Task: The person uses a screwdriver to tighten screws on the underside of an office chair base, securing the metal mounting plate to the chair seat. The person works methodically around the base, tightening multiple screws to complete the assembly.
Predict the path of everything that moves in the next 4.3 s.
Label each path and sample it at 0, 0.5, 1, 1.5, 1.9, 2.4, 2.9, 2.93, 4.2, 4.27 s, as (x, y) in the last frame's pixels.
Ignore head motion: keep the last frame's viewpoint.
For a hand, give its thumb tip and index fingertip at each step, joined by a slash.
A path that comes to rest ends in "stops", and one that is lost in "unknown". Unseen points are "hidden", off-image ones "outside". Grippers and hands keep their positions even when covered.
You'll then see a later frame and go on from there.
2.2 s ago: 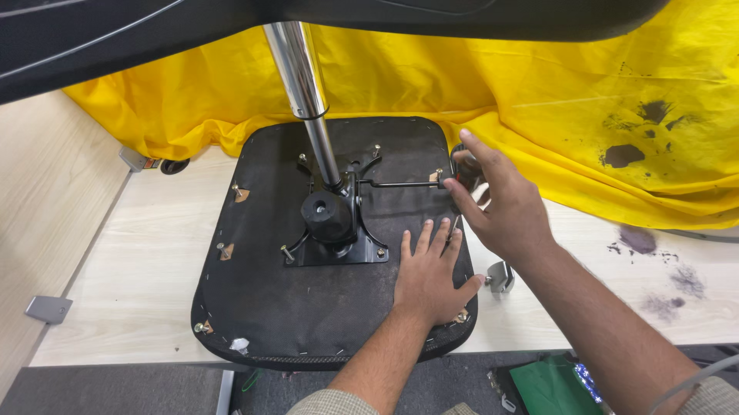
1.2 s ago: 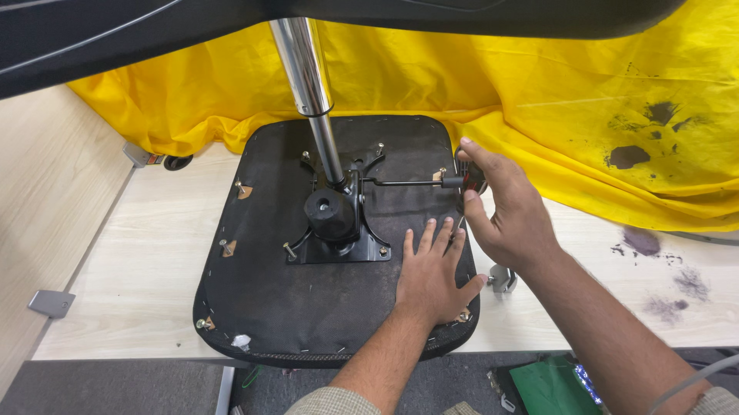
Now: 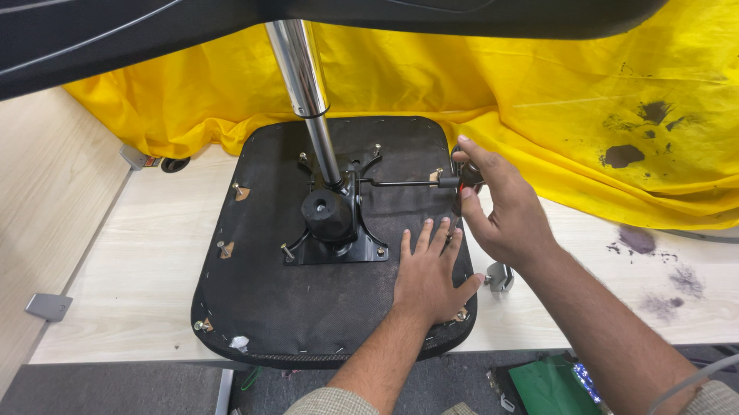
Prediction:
left hand: (479, 278)/(454, 231) (480, 277)/(455, 228) (479, 276)/(454, 229) (478, 276)/(454, 229) (479, 275)/(455, 230) (459, 257)/(436, 235) (456, 234)/(447, 231) (456, 236)/(447, 232) (451, 243)/(445, 234) (452, 242)/(445, 233)
right hand: (459, 187)/(462, 138) (456, 192)/(480, 140) (446, 188)/(450, 146) (450, 190)/(462, 146) (450, 191)/(461, 151) (453, 186)/(460, 148) (452, 189)/(457, 153) (452, 189)/(457, 150) (466, 188)/(466, 138) (460, 187)/(470, 134)

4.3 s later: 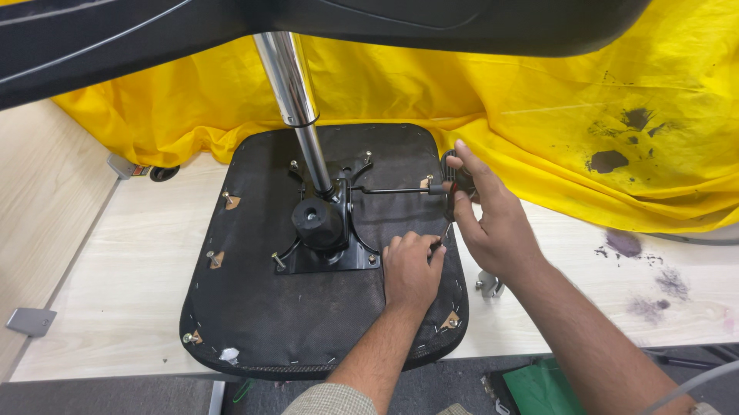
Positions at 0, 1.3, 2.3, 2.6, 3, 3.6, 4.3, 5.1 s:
left hand: (444, 250)/(438, 241) (469, 278)/(446, 240) stops
right hand: (451, 196)/(461, 144) (443, 203)/(455, 160) (451, 201)/(459, 150) (463, 190)/(460, 145) (444, 195)/(456, 155) (456, 189)/(461, 148) (451, 193)/(458, 153) (448, 209)/(452, 164)

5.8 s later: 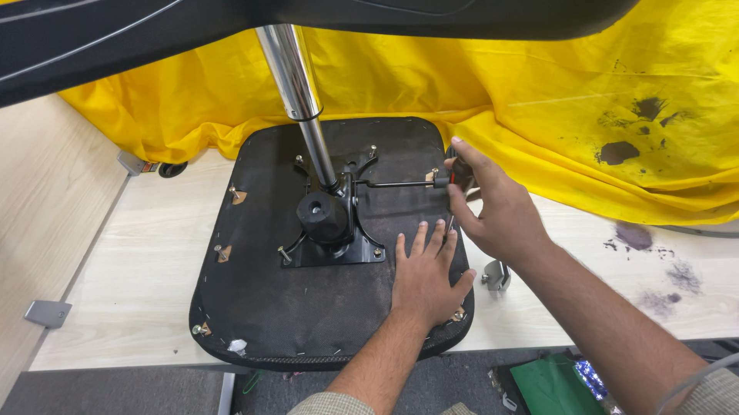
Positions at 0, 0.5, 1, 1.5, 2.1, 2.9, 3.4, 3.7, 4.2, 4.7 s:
right hand: (450, 195)/(457, 143) (439, 193)/(444, 156) (442, 189)/(447, 144) (451, 188)/(462, 146) (451, 182)/(453, 146) (445, 189)/(460, 148) (458, 190)/(464, 143) (446, 186)/(472, 153) (471, 191)/(471, 145) (440, 185)/(457, 143)

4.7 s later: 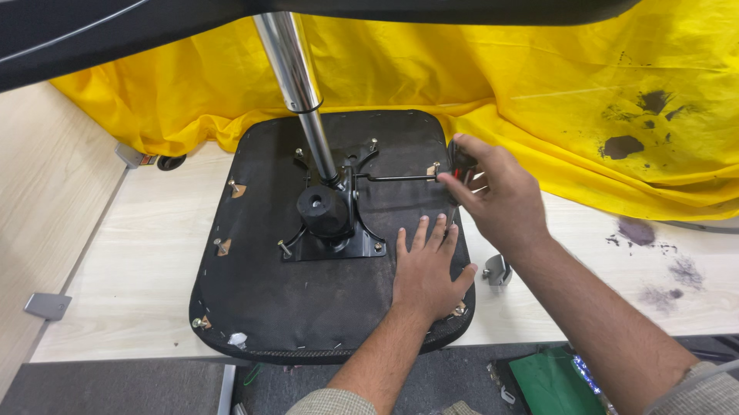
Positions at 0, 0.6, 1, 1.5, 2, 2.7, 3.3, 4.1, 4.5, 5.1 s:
black and red screwdriver: (460, 173) (468, 180) (470, 178) (472, 187) (465, 190) (464, 186) (476, 186) (461, 182) (461, 171) (460, 169)
right hand: (442, 182)/(460, 139) (474, 187)/(452, 149) (479, 181)/(481, 166) (455, 165)/(503, 180) (456, 177)/(499, 189) (448, 163)/(502, 173) (465, 156)/(513, 178) (456, 169)/(469, 154) (444, 166)/(454, 147) (446, 178)/(451, 141)

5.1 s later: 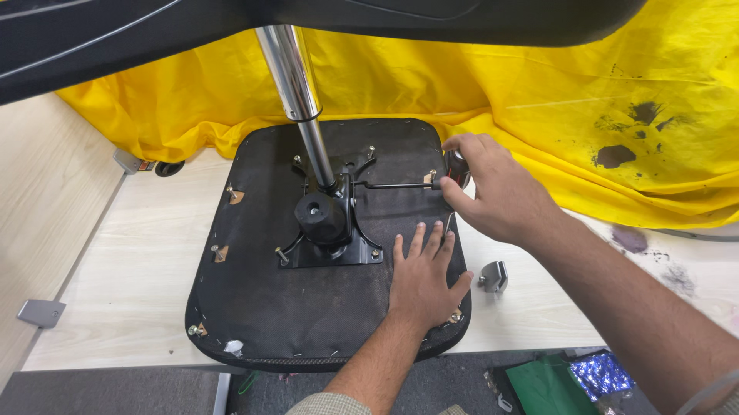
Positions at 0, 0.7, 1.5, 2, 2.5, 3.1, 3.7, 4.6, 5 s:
black and red screwdriver: (457, 175) (452, 184) (464, 186) (468, 191) (467, 187) (463, 185) (466, 188) (461, 179) (464, 180)
right hand: (443, 184)/(448, 147) (435, 195)/(448, 153) (462, 185)/(459, 147) (446, 190)/(472, 141) (449, 189)/(465, 153) (446, 195)/(484, 145) (449, 192)/(464, 148) stops

